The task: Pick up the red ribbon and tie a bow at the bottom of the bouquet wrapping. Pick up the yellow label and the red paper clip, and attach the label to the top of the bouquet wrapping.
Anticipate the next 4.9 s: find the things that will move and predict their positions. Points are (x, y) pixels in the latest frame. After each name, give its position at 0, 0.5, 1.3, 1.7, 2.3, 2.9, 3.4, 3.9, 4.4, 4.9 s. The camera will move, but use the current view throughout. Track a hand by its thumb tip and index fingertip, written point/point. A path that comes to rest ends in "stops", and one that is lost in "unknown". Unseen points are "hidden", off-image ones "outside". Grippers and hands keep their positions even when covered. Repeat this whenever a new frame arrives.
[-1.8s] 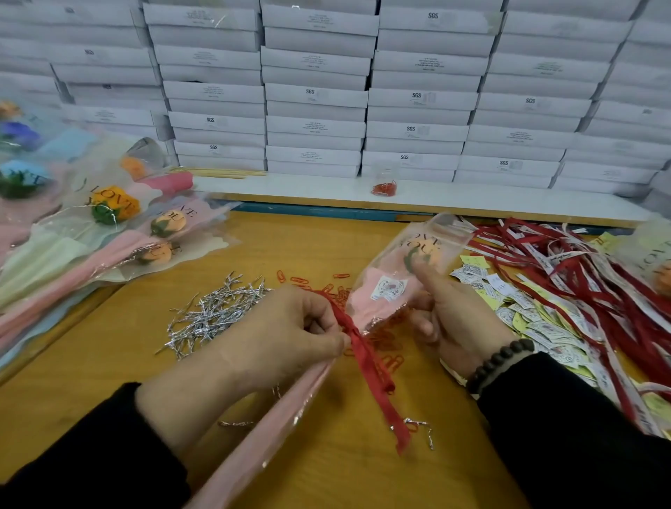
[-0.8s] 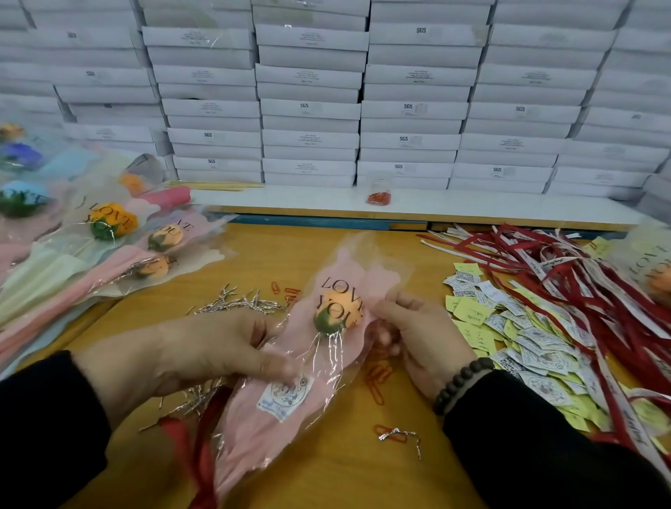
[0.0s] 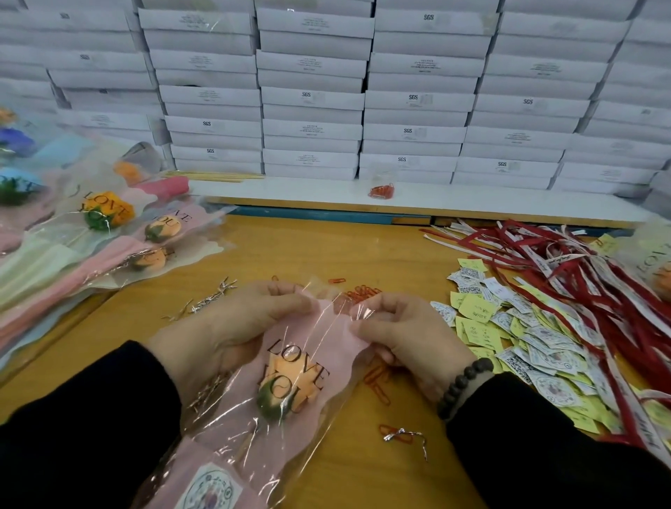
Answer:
yellow paper label: hidden hidden (464, 289) (369, 273) (316, 287) (314, 292) (315, 301) (312, 299) (301, 298) (304, 302)
left hand: (320, 311)/(323, 315) (311, 301)/(314, 305) (310, 306)/(312, 313) (312, 310)/(316, 315) (318, 312)/(328, 305) (312, 276)/(324, 307) (317, 291)/(326, 309) (312, 287)/(319, 298) (300, 291)/(302, 297) (305, 293)/(308, 298)
right hand: (346, 328)/(349, 321) (423, 291)/(417, 291) (440, 285)/(443, 292) (371, 272)/(369, 267) (320, 272)/(317, 276) (315, 281)/(322, 285) (321, 280)/(318, 273) (318, 282)/(316, 261) (375, 315)/(370, 311) (360, 328)/(362, 325)

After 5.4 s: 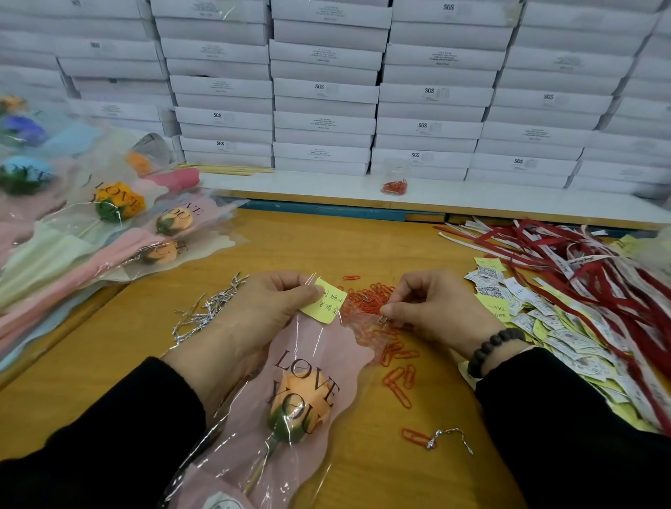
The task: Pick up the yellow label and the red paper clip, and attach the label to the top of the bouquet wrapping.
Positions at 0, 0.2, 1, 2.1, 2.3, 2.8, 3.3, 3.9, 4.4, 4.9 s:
yellow paper label: (325, 301) (326, 301) (326, 303) (329, 302) (331, 303) (332, 306) stops
red paper clip: hidden (384, 315) (389, 314) (344, 283) (342, 280) (339, 281) (342, 282) (343, 283) (342, 284) (339, 288)
left hand: (326, 292)/(328, 301) (327, 293)/(328, 300) (326, 292)/(327, 301) (330, 292)/(336, 299) (330, 292)/(338, 299) (331, 294)/(337, 302) (336, 295)/(337, 302) (338, 298)/(340, 308) (338, 299)/(342, 307) (334, 299)/(341, 302)
right hand: (373, 307)/(384, 310) (376, 297)/(388, 305) (384, 305)/(386, 311) (345, 281)/(340, 254) (342, 276)/(351, 261) (338, 272)/(338, 272) (336, 275)/(342, 277) (342, 270)/(344, 271) (339, 272)/(348, 268) (334, 274)/(343, 273)

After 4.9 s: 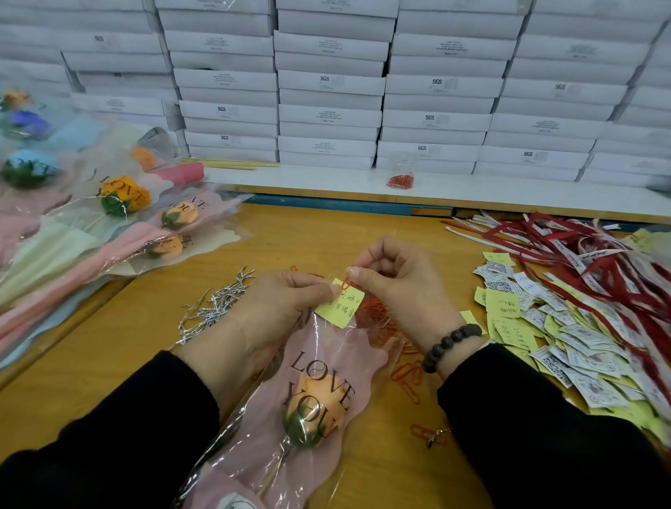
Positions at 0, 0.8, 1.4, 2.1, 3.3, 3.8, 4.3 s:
pink-wrapped rose bouquet with red bow: (280, 449) (276, 446) (278, 446) (316, 387) (323, 273) (391, 163) hidden
yellow paper label: (342, 304) (335, 298) (336, 299) (388, 239) (222, 184) (258, 82) hidden
red paper clip: (346, 282) (340, 279) (340, 288) (393, 233) (219, 179) (255, 76) hidden
left hand: (341, 294)/(348, 296) (335, 287)/(340, 291) (338, 290)/(342, 295) (351, 326)/(362, 330) (320, 271)/(309, 270) (313, 248)/(327, 261) unknown
right hand: (341, 268)/(350, 267) (342, 279)/(337, 267) (342, 280)/(340, 278) (426, 226)/(419, 232) (336, 299)/(351, 302) (449, 204)/(451, 214) unknown

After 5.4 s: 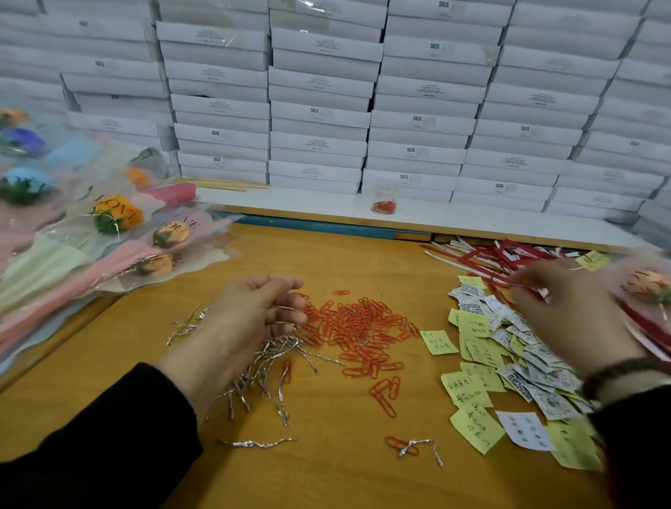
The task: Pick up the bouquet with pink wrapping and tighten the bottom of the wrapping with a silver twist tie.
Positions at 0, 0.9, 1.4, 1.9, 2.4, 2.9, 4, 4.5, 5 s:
pink-wrapped peach rose bouquet: (94, 273) (86, 280) (90, 274) (150, 259) (328, 302) (355, 338) (349, 347) stops

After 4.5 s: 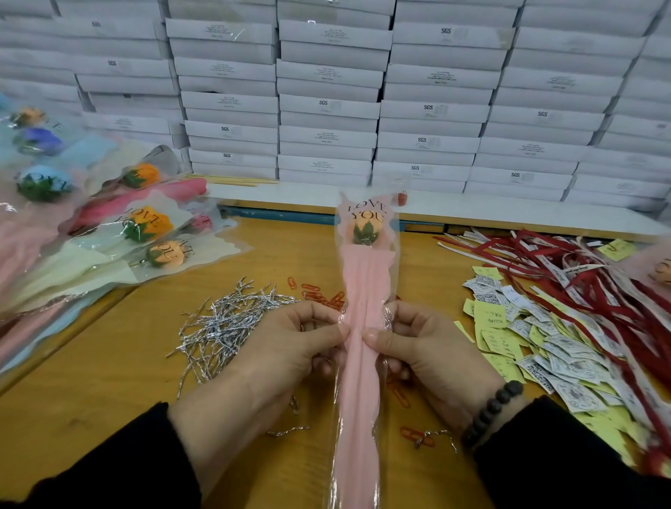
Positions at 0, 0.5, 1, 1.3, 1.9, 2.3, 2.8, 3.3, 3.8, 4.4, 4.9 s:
pink-wrapped peach rose bouquet: (361, 334) (361, 334) (361, 335) (357, 334) (359, 332) (354, 332) (356, 330) (354, 331) (358, 326) (332, 319) (314, 315)
left hand: (351, 331)/(351, 327) (354, 318)/(352, 340) (357, 334)/(362, 335) (345, 331)/(351, 335) (356, 329)/(356, 333) (356, 330)/(353, 333) (360, 329)/(362, 332) (363, 336)/(368, 337) (366, 329)/(368, 333) (343, 320)/(338, 318) (323, 309)/(321, 311)
right hand: (354, 335)/(356, 325) (354, 337)/(350, 324) (356, 336)/(351, 321) (362, 315)/(366, 332) (360, 329)/(368, 330) (355, 338)/(367, 329) (356, 334)/(371, 322) (352, 336)/(359, 330) (354, 333)/(361, 329) (350, 331)/(350, 334) (273, 440)/(278, 418)

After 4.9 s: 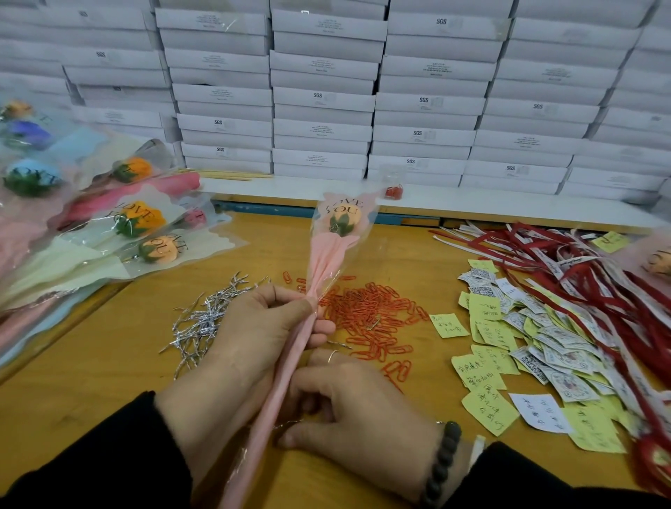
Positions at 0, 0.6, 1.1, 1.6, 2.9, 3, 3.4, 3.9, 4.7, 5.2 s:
pink-wrapped peach rose bouquet: (309, 309) (310, 306) (337, 316) (342, 315) (347, 315) (347, 315) (349, 318) (342, 316) (347, 314) (338, 313)
silver twist tie: (285, 424) (372, 298) (335, 306) (345, 314) (353, 311) (354, 311) (357, 318) (348, 314) (355, 320) (345, 312)
left hand: (318, 302)/(315, 304) (319, 299)/(320, 301) (343, 315)/(342, 316) (340, 303)/(350, 317) (355, 308)/(363, 324) (355, 309)/(361, 322) (353, 315)/(359, 319) (348, 308)/(354, 323) (354, 310)/(359, 315) (343, 307)/(350, 316)
right hand: (268, 434)/(273, 412) (386, 305)/(383, 308) (341, 316)/(341, 325) (346, 312)/(345, 323) (349, 314)/(338, 302) (348, 312)/(343, 308) (355, 315)/(355, 321) (369, 323)/(363, 320) (352, 317)/(359, 311) (349, 317)/(345, 317)

